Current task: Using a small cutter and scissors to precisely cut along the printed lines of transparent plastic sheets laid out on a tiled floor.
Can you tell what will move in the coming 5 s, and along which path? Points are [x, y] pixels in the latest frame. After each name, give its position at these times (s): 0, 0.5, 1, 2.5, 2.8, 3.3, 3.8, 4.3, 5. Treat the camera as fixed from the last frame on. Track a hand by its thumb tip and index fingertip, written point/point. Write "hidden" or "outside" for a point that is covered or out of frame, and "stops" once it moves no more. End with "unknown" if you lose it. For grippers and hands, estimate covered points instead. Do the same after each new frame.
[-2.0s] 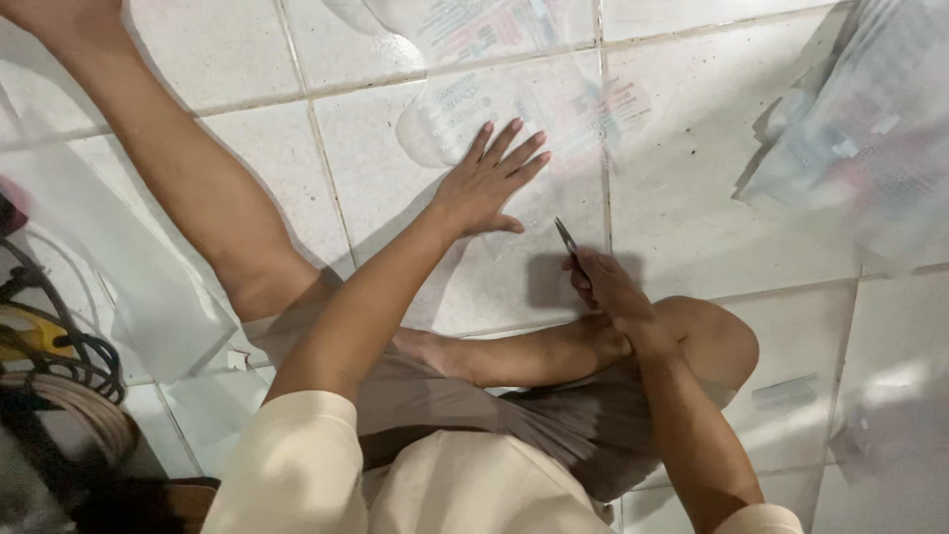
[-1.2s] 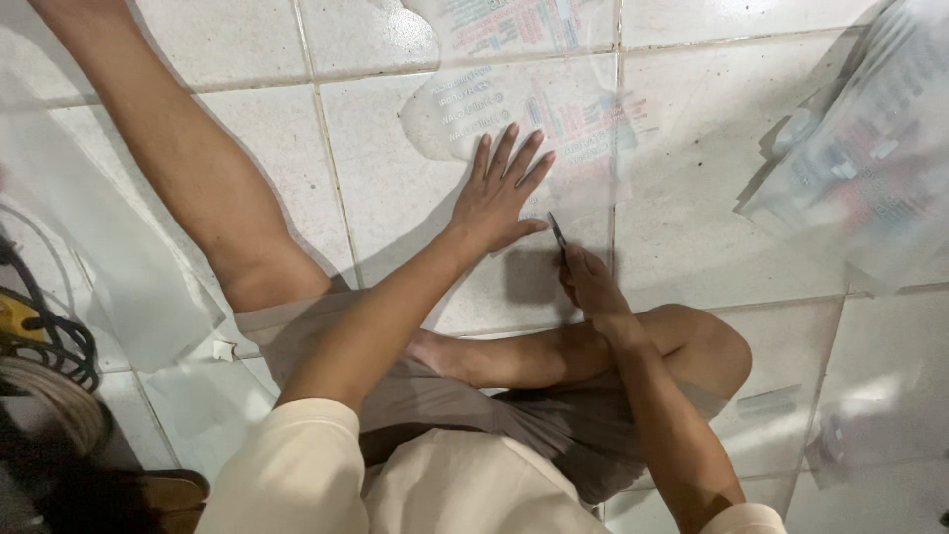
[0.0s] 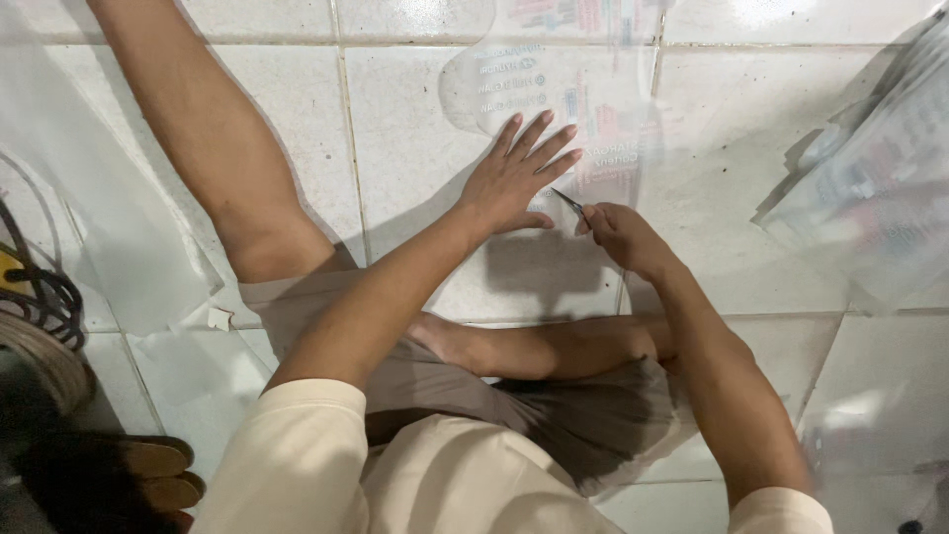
blue-handled thread snips: [572, 205] [551, 195] [542, 191] [505, 193] [505, 197] [546, 224] outside [806, 430] [828, 454]
large printed transparent plastic sheet: [560, 71] [576, 69] [584, 73] [599, 81] [601, 84] [578, 70] [567, 47] [565, 53] [565, 60]
small printed plastic cutout: hidden hidden hidden hidden hidden [511, 217] [862, 503] [768, 421] [785, 433]
left hand: [550, 229]/[578, 153] [533, 233]/[579, 144] [500, 220]/[552, 133] [479, 230]/[554, 130] [480, 235]/[550, 131] [505, 242]/[543, 130] [534, 243]/[522, 154] [520, 249]/[509, 171] [532, 257]/[519, 179]
right hand: [590, 205]/[585, 236] [564, 191]/[577, 216] [555, 187]/[566, 217] [513, 190]/[528, 221] [510, 196]/[533, 222] [537, 239]/[553, 253] [887, 532]/[895, 531] [792, 442]/[791, 437] [810, 459]/[807, 464]

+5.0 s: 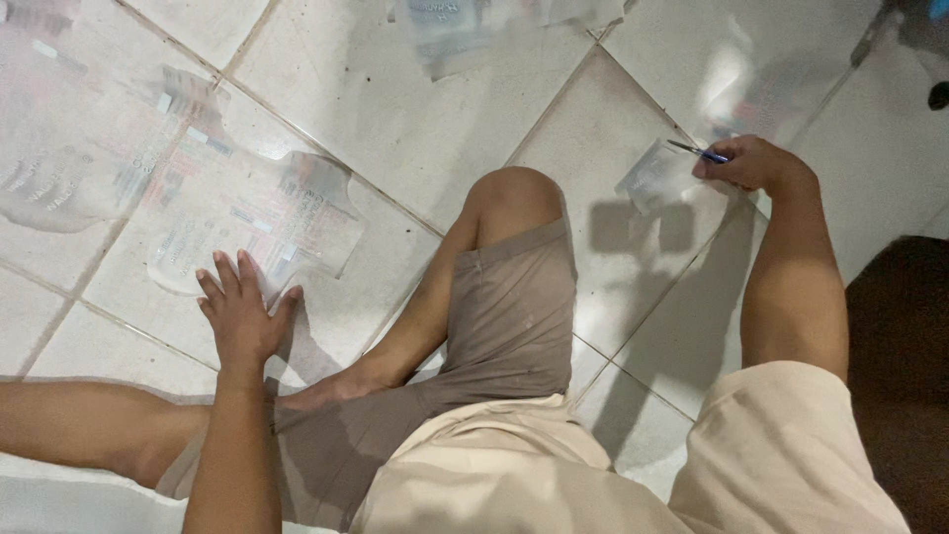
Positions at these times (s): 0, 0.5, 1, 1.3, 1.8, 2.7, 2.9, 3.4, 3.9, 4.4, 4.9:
blue-handled thread snips: [701, 153] [668, 216] [651, 208] [639, 211] [410, 209] [358, 308] [349, 300] [345, 276] [333, 264] [319, 226] [299, 210]
large printed transparent plastic sheet: [160, 175] [160, 175] [160, 175] [160, 175] [175, 216] [165, 225] [174, 228] stops
left hand: [297, 288]/[238, 253] [299, 289]/[240, 256] [294, 290]/[242, 258] [285, 290]/[231, 258] [264, 297]/[207, 282] [277, 271]/[231, 227] [279, 259]/[232, 230] [287, 254]/[241, 228] [298, 255]/[241, 227] [303, 254]/[267, 216] [308, 253]/[275, 214]
right hand: [692, 172]/[702, 176] [654, 204]/[653, 217] [636, 192]/[631, 201] [631, 203]/[620, 206] [420, 229]/[410, 234] [355, 300]/[352, 317] [346, 292]/[342, 310] [346, 269]/[343, 289] [339, 263]/[339, 284] [329, 226]/[329, 252] [304, 201]/[326, 222]

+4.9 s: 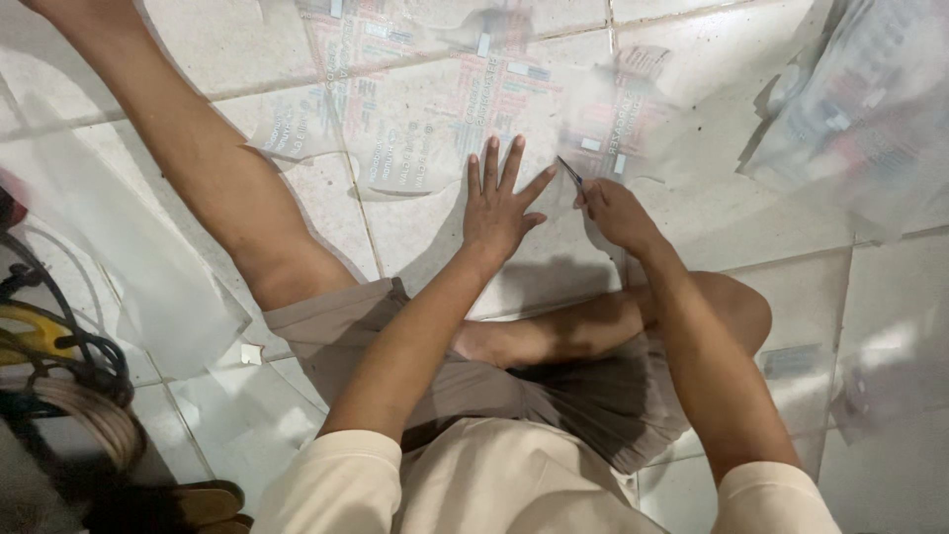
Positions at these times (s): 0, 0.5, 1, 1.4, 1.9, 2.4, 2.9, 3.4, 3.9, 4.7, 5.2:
blue-handled thread snips: [574, 179] [547, 152] [534, 133] [552, 120] [565, 115] [567, 116] [590, 102] [750, 54] [724, 159] outside outside
large printed transparent plastic sheet: [460, 107] [457, 106] [456, 102] [457, 96] [460, 93] [462, 100] [470, 87] [476, 92] [505, 111] [523, 141] [567, 152]
red-printed transparent plastic panel: hidden hidden hidden hidden hidden hidden hidden [657, 115] [646, 130] outside [908, 407]
left hand: [543, 215]/[555, 166] [543, 216]/[520, 147] [530, 203]/[517, 148] [525, 205]/[518, 151] [564, 237]/[559, 188] [603, 203]/[604, 159] [593, 221]/[592, 170] [585, 233]/[595, 171] [571, 254]/[570, 195] [546, 291]/[532, 233] [562, 278]/[539, 221]
right hand: [590, 179]/[581, 206] [564, 156]/[554, 184] [536, 139]/[514, 146] [557, 127]/[536, 124] [573, 119]/[550, 132] [576, 118]/[551, 137] [601, 110]/[573, 131] [728, 63]/[717, 85] [675, 172]/[701, 173] outside [910, 457]/[930, 464]

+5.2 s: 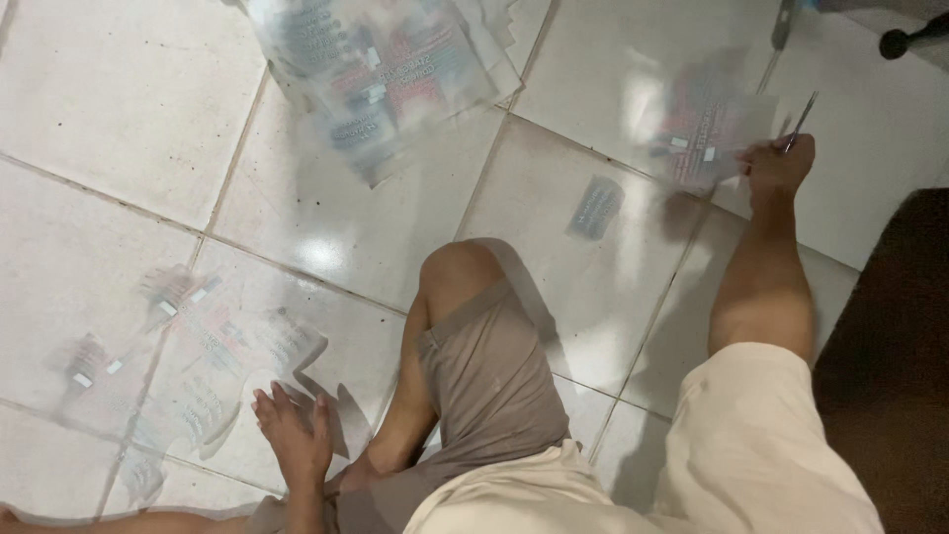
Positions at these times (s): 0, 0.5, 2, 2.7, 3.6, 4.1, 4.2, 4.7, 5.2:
blue-handled thread snips: [798, 126] [803, 109] [306, 360] [301, 336] [298, 331] [270, 329] [266, 329] [234, 331] [227, 370]
large printed transparent plastic sheet: [185, 371] [184, 374] [198, 391] [199, 387] [197, 390] [195, 391] [195, 392] [194, 393] [185, 397]
red-printed transparent plastic panel: [704, 131] [695, 128] [667, 140] stops
small clear plastic cutout: hidden hidden hidden hidden hidden [266, 310] [266, 310] [251, 311] [205, 328]
left hand: [320, 399]/[272, 385] [322, 397]/[275, 386] [236, 352]/[200, 333] [261, 343]/[217, 322] stops
right hand: [765, 154]/[777, 144] [772, 132]/[784, 130] [306, 356]/[308, 373] [308, 335]/[317, 355] [305, 332]/[316, 351] [281, 330]/[290, 351] [277, 330]/[286, 352] [244, 329]/[236, 348] [223, 371]/[253, 392]

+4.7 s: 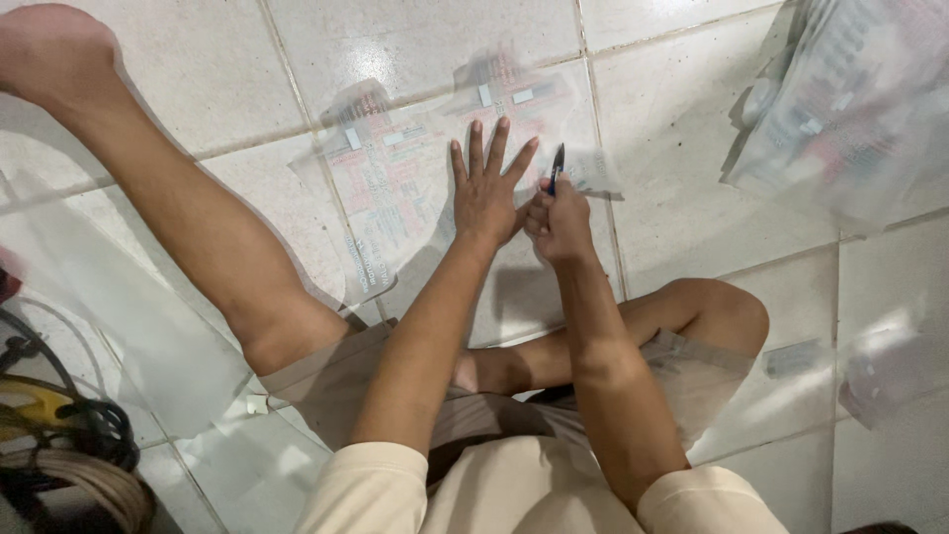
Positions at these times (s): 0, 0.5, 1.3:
blue-handled thread snips: [556, 169] [574, 214] [892, 402]
large printed transparent plastic sheet: [442, 166] [439, 164] [470, 170]
small clear plastic cutout: [590, 174] [605, 165] [818, 359]
left hand: [541, 199]/[535, 139] [547, 201]/[536, 140] [470, 277]/[439, 224]
right hand: [560, 176]/[542, 184] [575, 213]/[565, 253] [854, 381]/[855, 388]

